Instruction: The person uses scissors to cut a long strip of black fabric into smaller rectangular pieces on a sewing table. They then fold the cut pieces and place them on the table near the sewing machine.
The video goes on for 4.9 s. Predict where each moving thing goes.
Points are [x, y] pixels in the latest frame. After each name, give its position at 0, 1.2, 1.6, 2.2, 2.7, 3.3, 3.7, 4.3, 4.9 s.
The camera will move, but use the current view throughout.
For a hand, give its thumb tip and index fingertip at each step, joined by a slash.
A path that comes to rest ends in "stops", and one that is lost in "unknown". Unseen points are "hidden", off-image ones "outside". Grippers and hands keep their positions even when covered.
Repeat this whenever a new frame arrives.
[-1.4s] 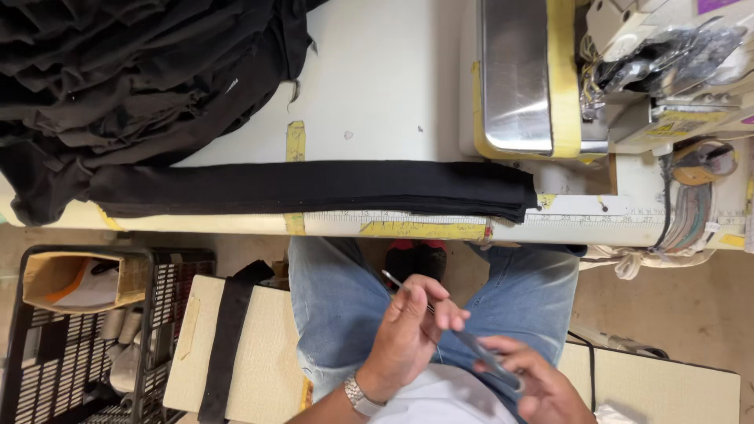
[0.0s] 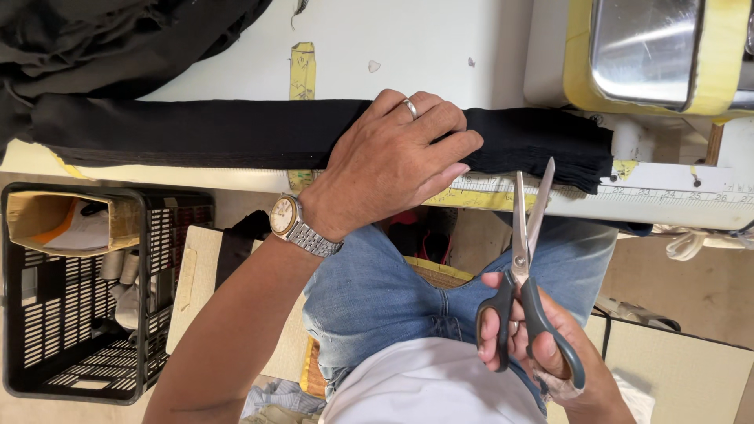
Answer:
dark-handled scissors: [521, 273] [503, 300] [506, 292] [492, 275] [495, 253] [497, 203] [506, 196] [508, 182] [511, 183]
left hand: [462, 160]/[469, 144] [473, 176]/[472, 148] [486, 152]/[483, 144] [487, 140]/[478, 141] [479, 155]/[483, 141] [481, 140]/[476, 151] [488, 153]/[491, 150] stops
right hand: [545, 343]/[485, 277] [500, 363]/[476, 306] [496, 359]/[480, 298] [491, 338]/[468, 284] [491, 309]/[473, 260] [488, 256]/[461, 221] [500, 236]/[472, 234] [507, 217]/[480, 225] [505, 212]/[482, 227]

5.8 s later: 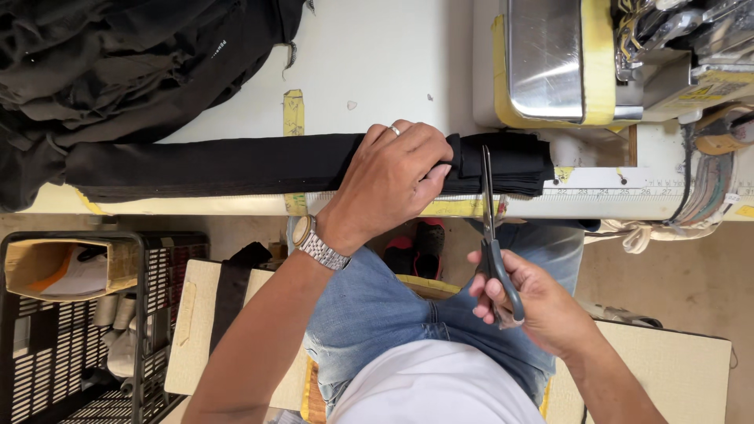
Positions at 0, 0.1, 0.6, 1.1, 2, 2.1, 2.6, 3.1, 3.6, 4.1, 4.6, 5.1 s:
dark-handled scissors: [490, 240] [490, 239] [488, 265] [477, 280] [472, 267] [471, 259] [461, 216] [462, 202] [466, 190] [485, 244] [472, 275] [463, 235]
thick stack of black fabric strips: [306, 164] [299, 164] [289, 167] [285, 167] [284, 166] [285, 166] [284, 166] [281, 166] [283, 162] [244, 160] [278, 168] [281, 167]
left hand: [442, 166]/[445, 165] [421, 149]/[422, 146] [432, 173]/[436, 180] [445, 172]/[441, 176] [439, 172]/[442, 167] [437, 171]/[442, 171] [441, 173]/[443, 177] [441, 173]/[445, 177] [445, 172]/[449, 176] [322, 116]/[298, 84] [413, 174]/[418, 189] [428, 174]/[428, 189]
right hand: [488, 281]/[471, 260] [490, 283]/[470, 261] [492, 319]/[469, 282] [486, 337]/[457, 301] [478, 318]/[452, 287] [474, 310]/[451, 275] [452, 260]/[439, 241] [463, 237]/[442, 230] [467, 224]/[443, 225] [482, 308]/[465, 255] [477, 328]/[450, 294] [464, 284]/[442, 255]

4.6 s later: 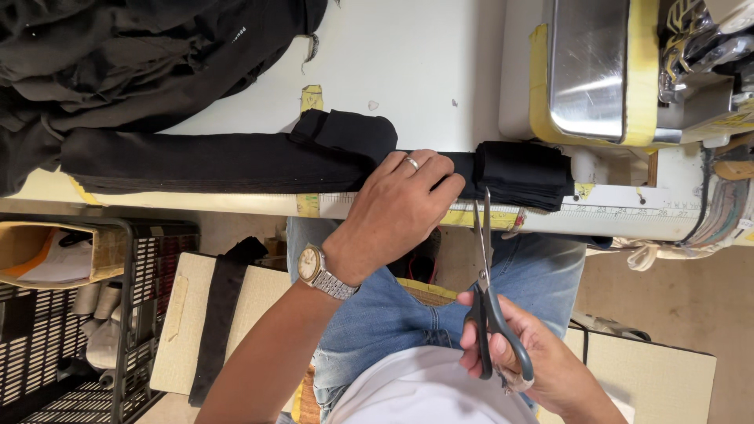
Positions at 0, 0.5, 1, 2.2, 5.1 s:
dark-handled scissors: [485, 285] [478, 243] [479, 232] [487, 284] hidden
thick stack of black fabric strips: [295, 164] [298, 163] [298, 160] [294, 160] [278, 2]
left hand: [436, 178]/[440, 194] [451, 179]/[450, 195] [448, 179]/[451, 193] [449, 184]/[453, 181] [141, 37]/[159, 30]
right hand: [492, 340]/[460, 302] [480, 294]/[454, 262] [475, 274]/[454, 257] [494, 331]/[461, 304] unknown

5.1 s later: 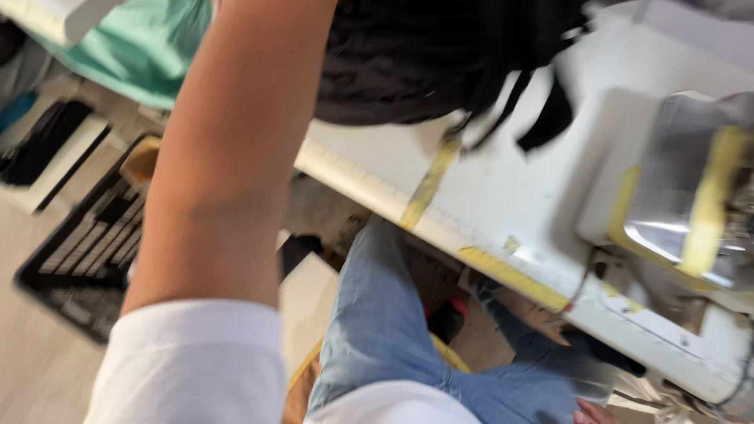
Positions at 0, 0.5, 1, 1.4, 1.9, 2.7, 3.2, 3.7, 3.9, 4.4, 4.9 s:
thin stack of black fabric strips: [271, 268] [271, 268] [276, 271] [272, 268] [471, 301] [500, 331] [506, 307] [517, 312] [520, 312] [525, 322] [515, 321]
left hand: [430, 55]/[436, 56] [293, 227]/[292, 219] [249, 307]/[239, 308] [263, 291]/[254, 279] [473, 296]/[494, 271] [507, 328]/[525, 303] [511, 297]/[511, 263] [524, 313]/[533, 276] [528, 314]/[544, 279] [529, 327]/[557, 286] [532, 330]/[553, 273]

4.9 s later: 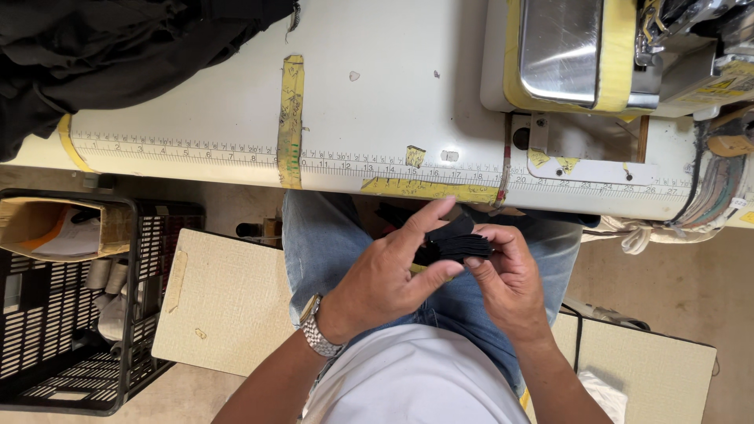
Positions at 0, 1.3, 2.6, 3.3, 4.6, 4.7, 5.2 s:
thin stack of black fabric strips: [454, 243] [518, 253] [509, 259] [508, 272] [621, 220] [738, 171] outside
left hand: [456, 263]/[453, 191] [499, 253]/[526, 229] [493, 232]/[509, 187] [496, 274]/[489, 261] [618, 259]/[736, 237] outside unknown
right hand: [474, 256]/[480, 238] [502, 261]/[498, 232] [527, 280]/[556, 272] [515, 288]/[538, 287] [539, 261]/[549, 192] [550, 254]/[560, 172] [503, 186]/[485, 173]

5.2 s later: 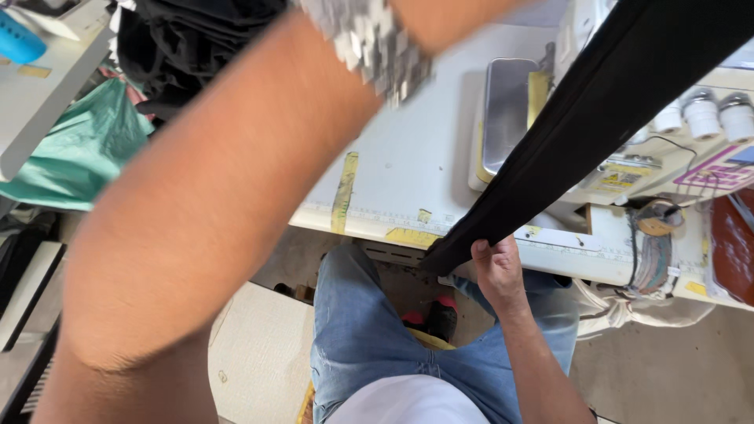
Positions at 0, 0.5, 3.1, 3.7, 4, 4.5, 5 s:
dark-handled scissors: hidden hidden hidden [455, 324] [447, 315] [448, 303] [447, 272]
thin stack of black fabric strips: [577, 135] [409, 189] [346, 215] [338, 222] stops
left hand: [477, 16]/outside [247, 129]/[236, 106] [199, 181]/[186, 176] [183, 187]/[175, 186] [181, 189]/[170, 197] [182, 188]/[176, 198] [182, 189]/[176, 198]
right hand: [483, 237]/[473, 231] [600, 234]/[599, 219] outside/[672, 392] [455, 363]/[444, 336] [444, 351]/[435, 329] [444, 339]/[438, 316] [429, 304]/[437, 283]

